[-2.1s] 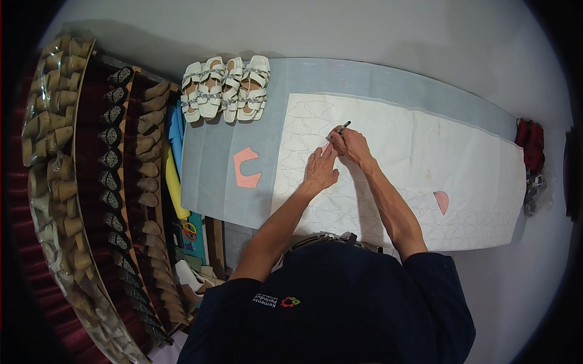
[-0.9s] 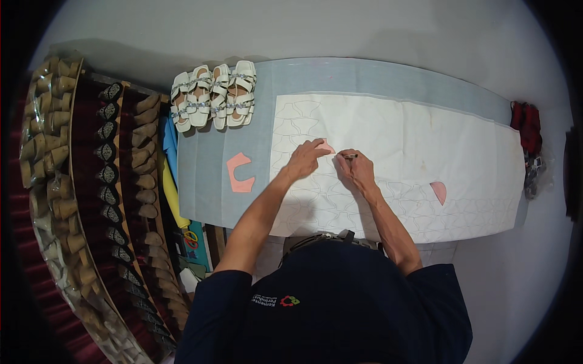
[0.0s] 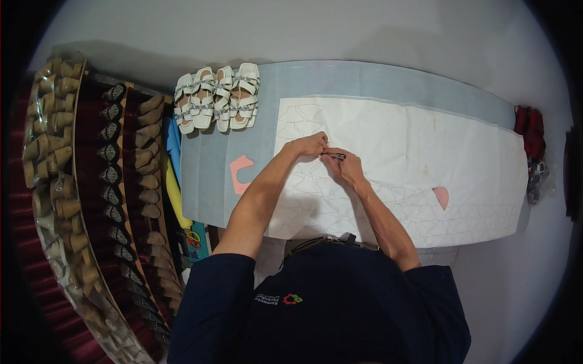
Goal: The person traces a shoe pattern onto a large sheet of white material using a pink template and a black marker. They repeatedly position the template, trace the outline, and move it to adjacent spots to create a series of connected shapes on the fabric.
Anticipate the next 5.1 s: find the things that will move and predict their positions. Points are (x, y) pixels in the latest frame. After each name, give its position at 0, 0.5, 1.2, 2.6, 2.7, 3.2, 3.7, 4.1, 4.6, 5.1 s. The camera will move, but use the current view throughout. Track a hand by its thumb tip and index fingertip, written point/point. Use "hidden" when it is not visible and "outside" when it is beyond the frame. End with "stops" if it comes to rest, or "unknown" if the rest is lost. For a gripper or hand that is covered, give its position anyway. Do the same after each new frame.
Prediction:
small pink flared template: (325, 148) (326, 150) (326, 150) (326, 149) (326, 149) (327, 142) (327, 133) (327, 133) (326, 133) (320, 139)
black marker pen: (334, 156) (331, 157) (331, 157) (352, 145) (353, 142) (332, 143) (338, 129) (338, 129) (338, 130) (330, 124)
left hand: (322, 153)/(326, 155) (322, 151)/(328, 153) (322, 151)/(329, 152) (315, 167)/(331, 154) (316, 169)/(330, 153) (334, 170)/(327, 150) unknown
right hand: (324, 157)/(325, 154) (320, 160)/(320, 157) (320, 160)/(320, 157) (344, 151)/(344, 152) (345, 149)/(345, 152) (338, 150)/(343, 146) (338, 138)/(345, 136) (337, 139)/(346, 138) (337, 136)/(346, 139) (320, 127)/(322, 132)

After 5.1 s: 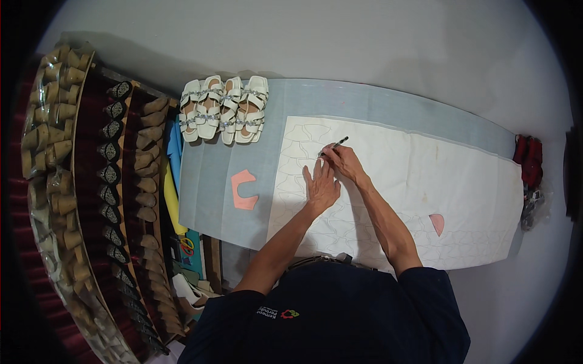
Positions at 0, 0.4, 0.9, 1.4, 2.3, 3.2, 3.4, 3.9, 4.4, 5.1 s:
small pink flared template: (323, 159) (323, 159) (324, 157) (327, 155) (332, 154) (333, 154) (332, 153) (331, 156) (332, 155) (331, 148)
black marker pen: (335, 146) (332, 146) (333, 140) (338, 134) (351, 144) (340, 164) (337, 162) (345, 161) (356, 155) (341, 144)
left hand: (337, 183)/(329, 166) (337, 183)/(331, 162) (336, 183)/(331, 164) (336, 182)/(333, 160) (334, 181)/(337, 158) (327, 158)/(337, 159) (328, 158)/(336, 159) (323, 155)/(333, 160) (320, 170)/(337, 160) (343, 176)/(335, 155)
right hand: (325, 149)/(326, 153) (322, 150)/(324, 153) (326, 147)/(330, 147) (331, 140)/(334, 142) (342, 148)/(340, 146) (329, 164)/(329, 162) (326, 163)/(326, 159) (336, 163)/(336, 159) (348, 158)/(348, 159) (343, 153)/(351, 154)

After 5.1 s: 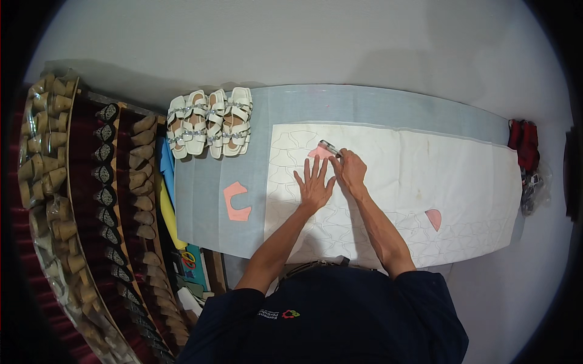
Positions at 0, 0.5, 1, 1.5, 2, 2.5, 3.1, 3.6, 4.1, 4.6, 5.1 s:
black marker pen: (330, 148) (338, 136) (337, 136) (337, 136) (336, 136) (329, 131) (321, 132) (329, 124) (334, 126) (341, 133) (345, 153)
right hand: (332, 157)/(341, 158) (331, 149)/(344, 150) (329, 149)/(344, 150) (330, 150)/(344, 151) (332, 148)/(344, 151) (321, 131)/(321, 138) (312, 138)/(316, 141) (322, 130)/(325, 130) (325, 132)/(327, 130) (332, 136)/(330, 132) (337, 150)/(338, 149)

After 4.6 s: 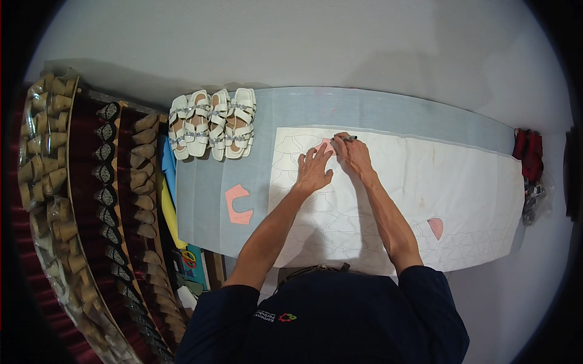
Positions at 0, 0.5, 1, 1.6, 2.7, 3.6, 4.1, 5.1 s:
small pink flared template: (326, 146) (329, 147) (327, 147) (326, 150) (340, 205) (338, 212) (341, 195) (340, 195)
black marker pen: (346, 138) (349, 159) (333, 156) (345, 153) (366, 211) (368, 227) (382, 219) (352, 187)
left hand: (329, 173)/(330, 152) (315, 158)/(332, 153) (321, 150)/(333, 152) (325, 152)/(332, 152) (339, 224)/(344, 212) (345, 238)/(339, 218) (345, 218)/(340, 201) (336, 221)/(335, 203)
right hand: (336, 141)/(335, 136) (341, 156)/(342, 155) (322, 156)/(322, 152) (336, 155)/(336, 152) (366, 219)/(366, 218) (370, 237)/(372, 234) (385, 227)/(386, 223) (351, 197)/(356, 190)

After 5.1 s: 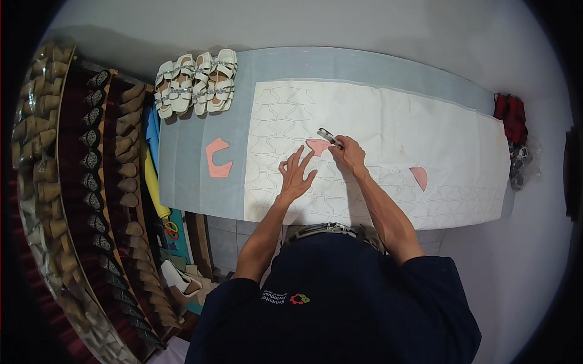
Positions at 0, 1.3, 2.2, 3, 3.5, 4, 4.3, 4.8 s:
black marker pen: (330, 137) (330, 140) (330, 130) (320, 138) (309, 131) (306, 127) (314, 127) (327, 137)
left hand: (315, 173)/(313, 153) (313, 174)/(315, 155) (332, 181)/(322, 154) (334, 184)/(329, 174) (333, 183)/(329, 179) (330, 179)/(325, 172) (328, 177)/(322, 157) (326, 172)/(321, 150)
right hand: (330, 147)/(334, 141) (330, 148)/(334, 142) (323, 133)/(322, 140) (313, 147)/(321, 148) (305, 141)/(316, 143) (301, 138)/(313, 138) (306, 136)/(308, 134) (318, 138)/(318, 139)

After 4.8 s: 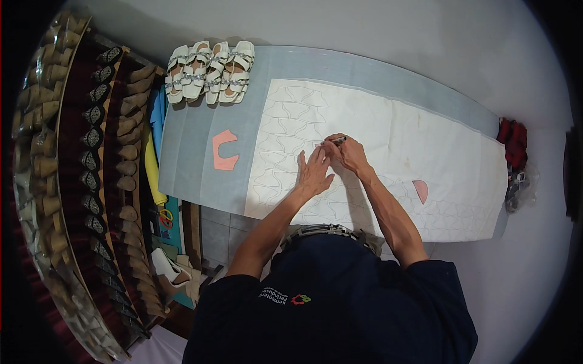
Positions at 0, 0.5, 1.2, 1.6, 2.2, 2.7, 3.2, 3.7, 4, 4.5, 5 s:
black marker pen: (337, 141) (353, 153) (347, 156) (346, 149) (356, 135) (343, 136) (344, 131) (345, 121) (350, 97) (348, 107) (351, 95)
left hand: (331, 176)/(329, 154) (314, 156)/(327, 154) (321, 156)/(328, 154) (321, 156)/(329, 154) (324, 171)/(328, 155) (327, 167)/(327, 149) (330, 158)/(326, 138) (327, 160)/(325, 139) (349, 159)/(348, 138) (344, 169)/(341, 149) (346, 173)/(343, 152)
right hand: (328, 141)/(328, 142) (341, 153)/(343, 152) (337, 158)/(336, 157) (337, 152)/(337, 153) (353, 145)/(354, 143) (339, 146)/(348, 145) (339, 142)/(349, 140) (344, 137)/(352, 119) (348, 117)/(358, 94) (358, 112)/(356, 108) (356, 106)/(359, 97)

